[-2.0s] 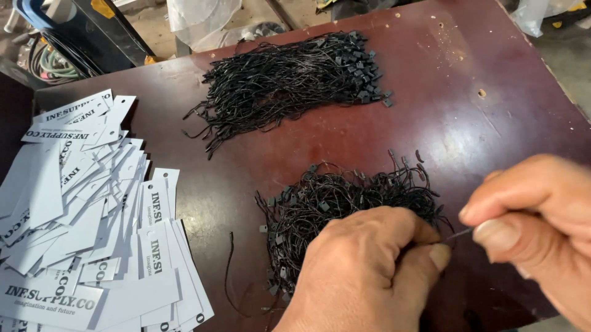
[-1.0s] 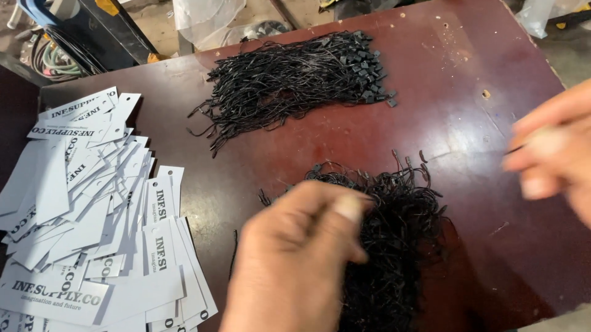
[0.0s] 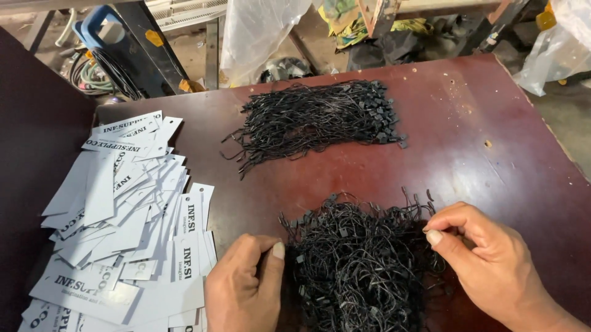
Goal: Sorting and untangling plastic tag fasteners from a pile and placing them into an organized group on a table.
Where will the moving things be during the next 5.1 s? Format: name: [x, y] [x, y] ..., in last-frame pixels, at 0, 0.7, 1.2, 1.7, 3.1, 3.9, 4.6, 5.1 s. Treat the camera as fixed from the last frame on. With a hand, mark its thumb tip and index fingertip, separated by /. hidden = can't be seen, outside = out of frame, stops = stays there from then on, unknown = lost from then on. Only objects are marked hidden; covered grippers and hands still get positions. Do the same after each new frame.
black string tag fastener: [356, 237] [357, 237] [357, 235] [358, 238] [360, 235] [357, 197] [329, 127] [328, 127]
left hand: [277, 245]/[279, 252] [278, 246]/[278, 256] [277, 244]/[275, 257] [276, 245]/[275, 254] [278, 246]/[282, 250] [260, 198]/[274, 203] [260, 138]/[259, 144] [266, 140]/[262, 141]
right hand: [433, 234]/[433, 232] [434, 233]/[433, 231] [434, 232]/[433, 229] [433, 233]/[434, 228] [446, 229]/[445, 224] [443, 185]/[438, 186] [393, 113]/[394, 109] [391, 117]/[389, 113]

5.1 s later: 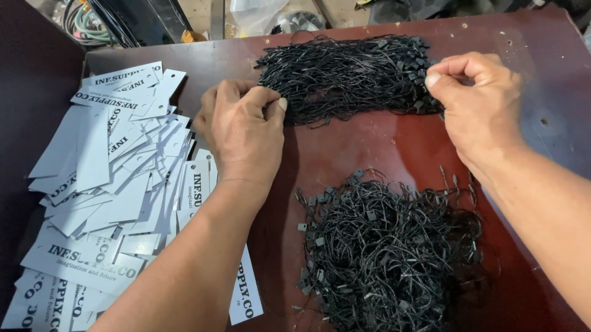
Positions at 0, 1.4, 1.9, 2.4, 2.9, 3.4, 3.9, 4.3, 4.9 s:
black string tag fastener: hidden [390, 207] [421, 206] [419, 188] [420, 189] [434, 191] [372, 134] [358, 88] hidden
left hand: [282, 102]/[278, 103] [348, 215]/[347, 204] [421, 240]/[415, 222] [383, 219]/[348, 176] [398, 221]/[407, 231] [418, 221]/[422, 223] [282, 139]/[281, 161] [277, 96]/[274, 103] [291, 106]/[279, 84]
right hand: [431, 82]/[430, 76] [430, 201]/[415, 203] [435, 181]/[425, 193] [439, 171]/[433, 181] [450, 175]/[437, 178] [449, 178]/[435, 167] [460, 130]/[464, 121] [438, 79]/[442, 73] [446, 145]/[440, 137]

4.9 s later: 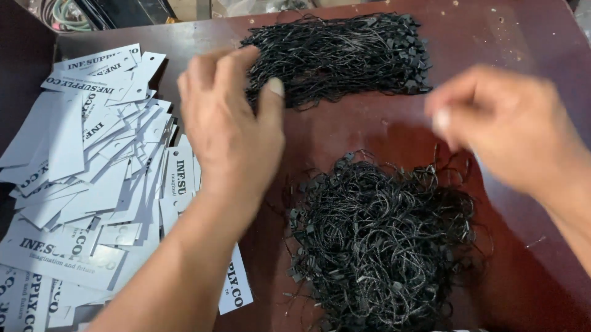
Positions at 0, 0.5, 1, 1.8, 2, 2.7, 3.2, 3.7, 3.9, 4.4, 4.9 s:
left hand: [277, 85]/[264, 61] [364, 197]/[346, 202] [373, 189]/[355, 192] [442, 198]/[428, 160] [495, 243]/[474, 151] [431, 164]/[431, 184] [374, 160]/[378, 178] [348, 161]/[353, 176] [340, 162]/[341, 173] [448, 212]/[443, 163] [438, 217]/[446, 178]
right hand: [440, 126]/[434, 117] [447, 220]/[443, 219] [453, 200]/[450, 211] [460, 197]/[463, 179] [466, 190]/[453, 175] [469, 207]/[452, 176] [443, 226]/[448, 200] [464, 207]/[452, 192] [463, 205]/[471, 187] [474, 202]/[457, 194] [458, 218]/[461, 216]

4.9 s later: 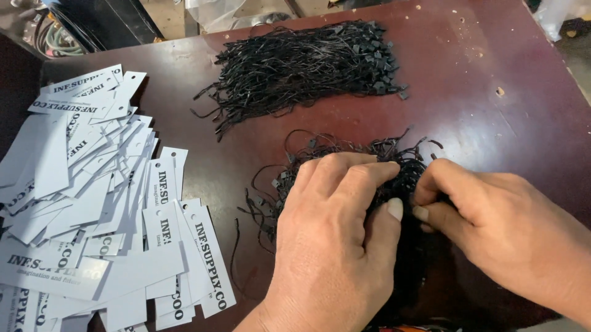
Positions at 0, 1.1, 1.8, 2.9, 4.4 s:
black string tag fastener: hidden [402, 186] [440, 177] [345, 119] hidden
left hand: [387, 205]/[392, 168] [410, 215]/[416, 186] [427, 189]/[411, 192] [262, 130]/[279, 159] [360, 208]/[355, 178]
right hand: [425, 208]/[428, 206] [409, 179]/[421, 188] [477, 160]/[460, 169] [433, 106]/[417, 99] [427, 222]/[430, 215]

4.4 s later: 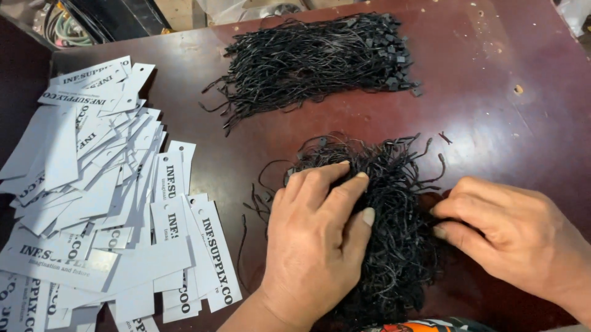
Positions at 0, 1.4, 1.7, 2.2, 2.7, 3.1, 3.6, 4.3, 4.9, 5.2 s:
black string tag fastener: hidden [478, 225] [496, 188] [464, 211] [489, 169] [355, 172] [337, 111] [332, 81] hidden hidden
left hand: [368, 209]/[364, 178] [479, 240]/[478, 213] [448, 225]/[443, 230] [500, 249]/[460, 162] [411, 200]/[396, 175] [265, 183]/[268, 188] [249, 132]/[245, 145] [247, 89]/[244, 96] [290, 130]/[287, 117] [381, 226]/[362, 199]
right hand: [436, 224]/[439, 217] [501, 208]/[488, 184] outside [498, 200]/[486, 179] [531, 133]/[521, 130] [447, 164]/[435, 160] [422, 94]/[422, 91] [412, 65]/[412, 59] [443, 134]/[433, 122] [443, 235]/[445, 237]

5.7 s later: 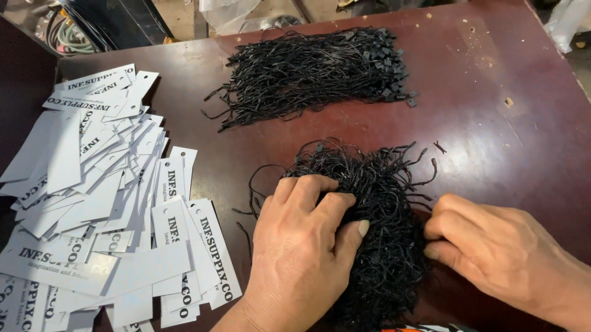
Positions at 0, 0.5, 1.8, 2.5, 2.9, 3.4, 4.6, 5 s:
black string tag fastener: hidden [435, 230] [462, 235] [475, 230] [504, 182] [464, 173] [316, 63] [319, 69]
left hand: [361, 220]/[350, 202] [402, 218]/[388, 188] [408, 256]/[409, 267] [474, 249]/[471, 235] [484, 256]/[447, 182] [419, 179]/[418, 202] [233, 71]/[236, 76] [242, 82]/[240, 77]
right hand: [427, 246]/[434, 238] [458, 233]/[463, 235] [502, 217]/[502, 227] [505, 215]/[503, 201] [535, 200]/[523, 179] [499, 156]/[489, 154] [394, 50]/[408, 50] [393, 59]/[394, 54]

